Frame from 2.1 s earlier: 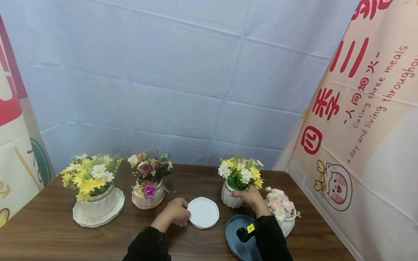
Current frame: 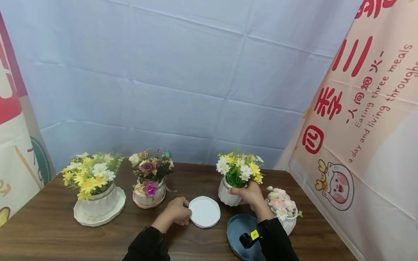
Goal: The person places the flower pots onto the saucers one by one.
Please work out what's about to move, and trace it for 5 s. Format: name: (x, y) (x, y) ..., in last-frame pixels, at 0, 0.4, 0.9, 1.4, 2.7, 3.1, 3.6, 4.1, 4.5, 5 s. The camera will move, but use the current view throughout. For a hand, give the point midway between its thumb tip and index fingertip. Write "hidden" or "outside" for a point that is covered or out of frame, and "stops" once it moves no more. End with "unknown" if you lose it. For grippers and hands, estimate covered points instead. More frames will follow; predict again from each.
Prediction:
small white pot with yellow and white daisies: (234, 182) (229, 184) (217, 190) (209, 195) (207, 195) (206, 194) (200, 187) (196, 181) stops
small white saucer: (204, 212) (204, 212) (204, 212) (204, 213) (204, 213) (203, 210) (197, 202) (193, 195) stops
left hand: (194, 211) (194, 212) (194, 212) (194, 211) (195, 212) (193, 210) (188, 202) (184, 195) stops
right hand: (241, 184) (234, 187) (224, 192) (216, 196) (214, 201) (213, 199) (207, 190) (202, 183) stops

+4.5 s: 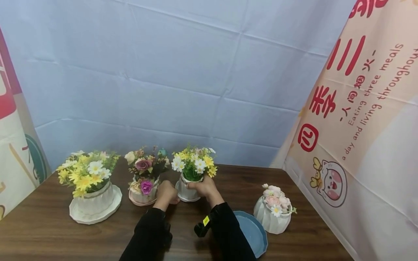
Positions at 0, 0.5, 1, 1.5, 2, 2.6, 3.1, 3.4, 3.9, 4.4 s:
left hand: (180, 191) (180, 191) (180, 191) (184, 199) (183, 206) (182, 208) (190, 214) (197, 217) (205, 220) (216, 221)
right hand: (198, 179) (198, 179) (197, 180) (202, 188) (209, 192) (212, 194) (220, 199) (224, 202) (235, 211) (245, 220)

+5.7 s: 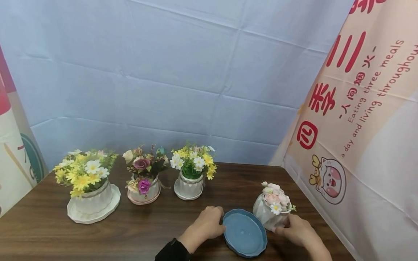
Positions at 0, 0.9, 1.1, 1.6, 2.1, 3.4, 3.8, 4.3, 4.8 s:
blue saucer: (245, 233) (244, 233) (245, 233) (245, 235) (240, 222) (225, 201) stops
left hand: (228, 222) (228, 224) (228, 225) (228, 225) (225, 214) (213, 199) (215, 201) stops
right hand: (283, 229) (283, 206) (283, 206) (282, 207) (282, 207) (281, 207) (281, 206) (282, 206) (286, 204)

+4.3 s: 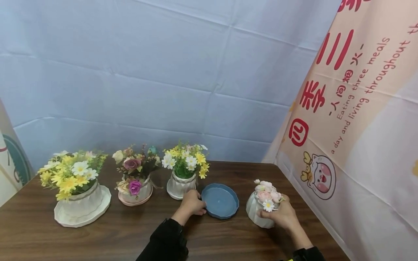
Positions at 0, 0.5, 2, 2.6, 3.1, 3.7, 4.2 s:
white ribbed pot with pale pink flowers: (265, 205) (268, 203) (244, 191) (226, 191) (221, 193) (223, 194) hidden
right hand: (274, 203) (278, 201) (254, 189) (236, 187) (231, 189) (232, 190) unknown

